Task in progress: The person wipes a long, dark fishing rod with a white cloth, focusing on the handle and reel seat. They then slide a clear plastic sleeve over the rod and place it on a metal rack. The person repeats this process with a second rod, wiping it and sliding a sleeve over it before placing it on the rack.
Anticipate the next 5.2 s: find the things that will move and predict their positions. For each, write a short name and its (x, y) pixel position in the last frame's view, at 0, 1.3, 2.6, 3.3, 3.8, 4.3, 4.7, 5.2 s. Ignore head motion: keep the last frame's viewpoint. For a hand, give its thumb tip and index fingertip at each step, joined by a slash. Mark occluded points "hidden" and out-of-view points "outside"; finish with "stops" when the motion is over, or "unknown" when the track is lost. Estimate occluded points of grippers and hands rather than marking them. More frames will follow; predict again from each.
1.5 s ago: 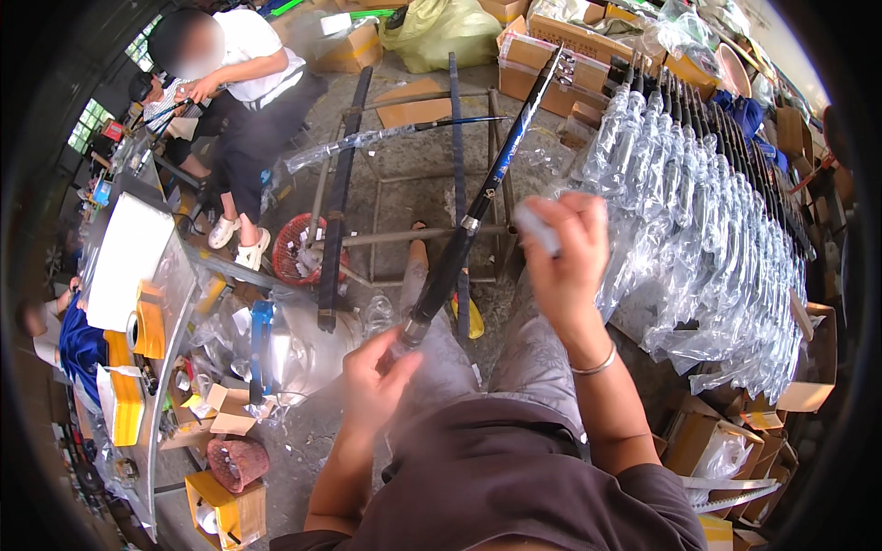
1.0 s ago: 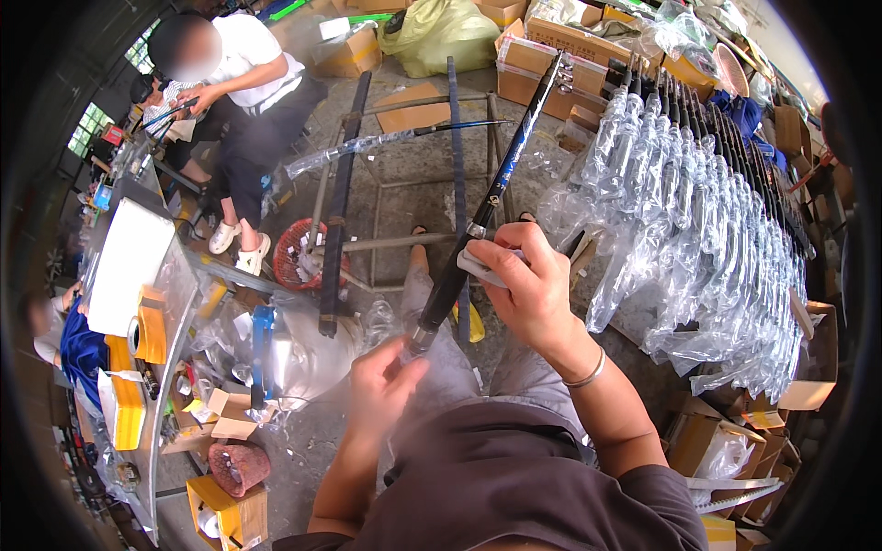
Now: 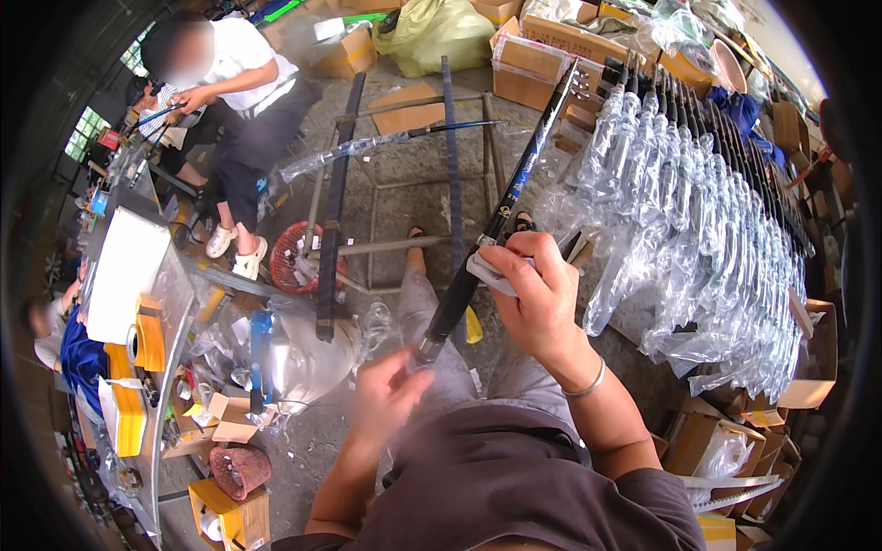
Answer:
black and blue fishing rod with plastic-wrapped handle: (467, 280) (458, 276) (476, 309) (400, 125) (406, 122) (409, 119) (408, 117) (415, 121)
white cloth: (493, 273) (481, 313) (602, 167) (492, 347) (500, 372) stops
left hand: (428, 373)/(425, 350) (423, 358)/(433, 348) (428, 391)/(427, 367) (415, 194)/(425, 193) (415, 185)/(431, 186) unknown
right hand: (499, 270)/(493, 250) (476, 269)/(457, 273) (596, 178)/(593, 160) (467, 349)/(470, 329) (464, 367)/(463, 348) (470, 368)/(468, 345) stops

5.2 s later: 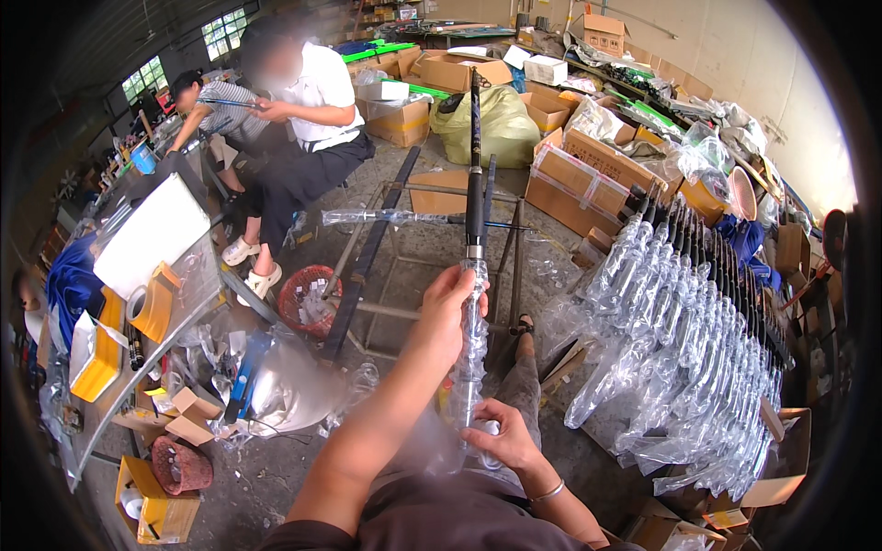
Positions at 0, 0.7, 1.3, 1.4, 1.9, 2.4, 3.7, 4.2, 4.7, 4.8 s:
black and blue fishing rod with plastic-wrapped handle: (474, 215) (487, 238) (482, 242) (480, 243) (479, 246) (435, 239) (367, 252) (475, 288) stops
white cloth: (489, 441) (484, 440) (481, 445) (480, 445) (479, 441) (485, 432) (493, 393) (501, 299) stops
left hand: (471, 271)/(477, 273) (479, 303)/(483, 291) (480, 306)/(475, 292) (479, 306)/(474, 293) (475, 310)/(474, 295) (437, 297)/(435, 281) (371, 306)/(377, 294) (437, 344)/(449, 342) (441, 351)/(450, 336) (441, 352)/(448, 334)
right hand: (463, 435)/(465, 417) (465, 427)/(466, 412) (460, 434)/(458, 421) (459, 435)/(457, 422) (462, 429)/(464, 417) (470, 419)/(471, 410) (473, 381)/(475, 371) (504, 246)/(482, 242) (509, 254)/(489, 252) (508, 255)/(488, 253)

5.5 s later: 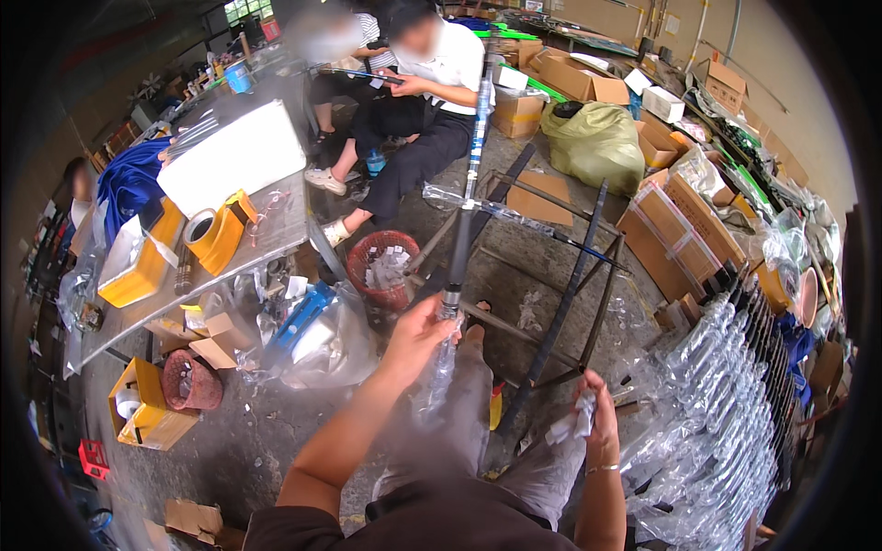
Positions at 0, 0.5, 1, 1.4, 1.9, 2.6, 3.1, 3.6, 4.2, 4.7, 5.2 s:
black and blue fishing rod with plastic-wrapped handle: (460, 251) (415, 188) (437, 175) (429, 166) (376, 130) (377, 133) (393, 140) (415, 64) stops
white cloth: (573, 420) (568, 438) (572, 436) (575, 436) (575, 436) (568, 434) (521, 335) (560, 409) (554, 426) (569, 428) (569, 423)
left hand: (453, 324)/(456, 300) (422, 276)/(426, 265) (428, 261)/(430, 254) (426, 245)/(428, 242) (398, 197)/(400, 205) (405, 195)/(403, 197) (429, 190)/(423, 192) (427, 158)/(399, 152) (338, 214)/(325, 194) (339, 219)/(325, 202) (338, 221)/(324, 205)
right hand: (606, 385)/(588, 373) (604, 412)/(581, 403) (608, 411)/(587, 403) (609, 410)/(588, 401) (609, 409)/(587, 400) (601, 406)/(579, 401) (521, 309)/(499, 307) (589, 374)/(565, 369) (577, 423)/(556, 415) (582, 434)/(578, 419) (579, 427)/(573, 414)

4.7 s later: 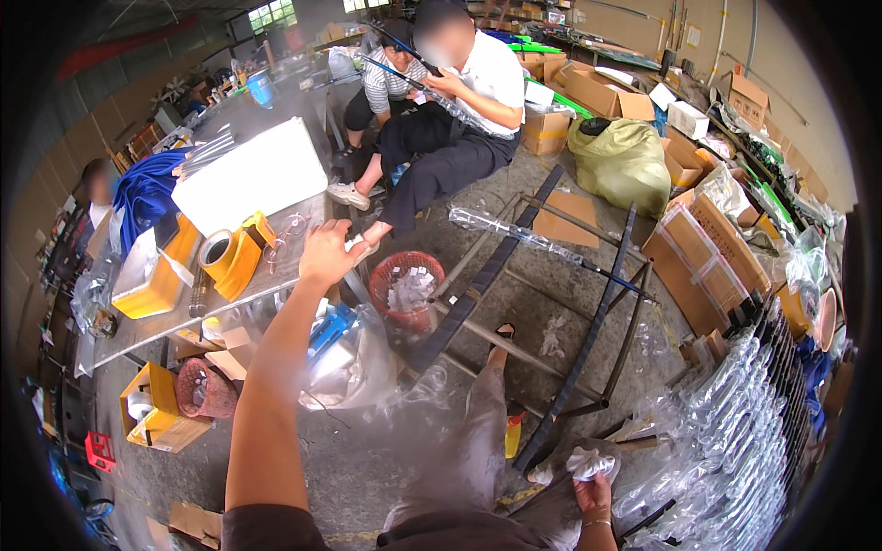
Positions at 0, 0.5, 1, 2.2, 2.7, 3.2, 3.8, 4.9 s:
black and blue fishing rod with plastic-wrapped handle: (565, 255) (565, 255) (565, 255) (565, 255) (565, 255) (565, 255) (588, 242) (680, 266)
white cloth: (587, 463) (588, 457) (588, 457) (590, 460) (588, 460) (572, 479) (576, 477) hidden
left hand: (363, 244)/(349, 226) (362, 246)/(348, 228) (364, 248)/(349, 233) (362, 247)/(348, 231) (371, 253)/(373, 226) (561, 275)/(570, 251) (577, 245)/(587, 234) (684, 394)/(680, 374)
right hand: (600, 470)/(597, 453) (598, 462)/(592, 448) (598, 461)/(591, 449) (603, 464)/(597, 452) (615, 466)/(594, 449) (605, 481)/(591, 472) (606, 477)/(591, 468) (508, 495)/(529, 489)

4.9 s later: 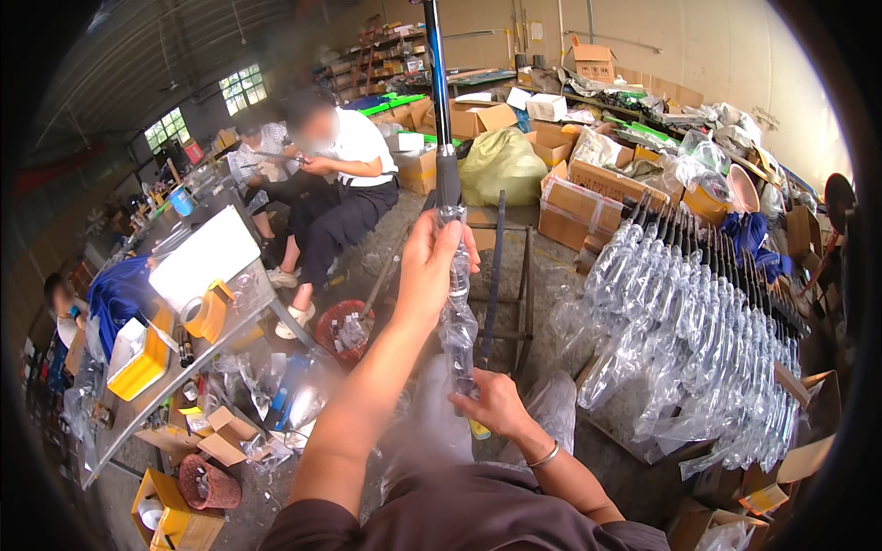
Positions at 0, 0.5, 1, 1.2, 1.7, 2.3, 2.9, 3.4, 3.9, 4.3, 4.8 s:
black and blue fishing rod with plastic-wrapped handle: (448, 182) (410, 207) (418, 240) (419, 237) (452, 318) (424, 321) (424, 321) (436, 324) (449, 325) (453, 327) (457, 327)
white cloth: hidden hidden hidden (476, 405) (489, 383) (501, 360) (502, 356) (482, 337) (461, 322) (464, 321) (467, 317)
left hand: (454, 222)/(461, 223) (392, 211)/(427, 206) (416, 262)/(437, 258) (407, 257)/(441, 262) (450, 349)/(457, 342) (434, 355)/(429, 348) (436, 357)/(427, 348) (443, 362)/(433, 350) (454, 366)/(441, 349) (458, 368)/(444, 350) (460, 370)/(446, 350)
right hand: (452, 400)/(469, 394) (448, 405)/(458, 394) (449, 411)/(453, 401) (450, 407)/(452, 403) (440, 452)/(435, 443) (510, 354)/(502, 348) (502, 347)/(502, 339) (472, 321)/(474, 317) (455, 302)/(445, 292) (456, 301)/(449, 294) (456, 304)/(455, 296)

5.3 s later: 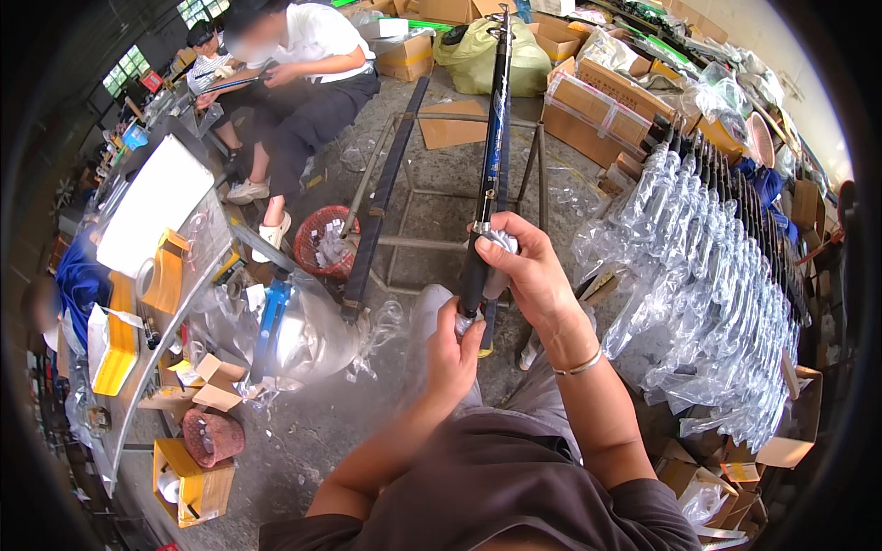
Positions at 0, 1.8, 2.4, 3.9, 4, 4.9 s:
white cloth: (499, 258) (522, 250) (489, 231) (550, 277) (551, 281) (515, 275)
right hand: (480, 245)/(479, 233) (504, 246)/(513, 226) (498, 245)/(494, 234) (535, 242)/(532, 227) (536, 243)/(536, 231) (520, 254)/(523, 243)

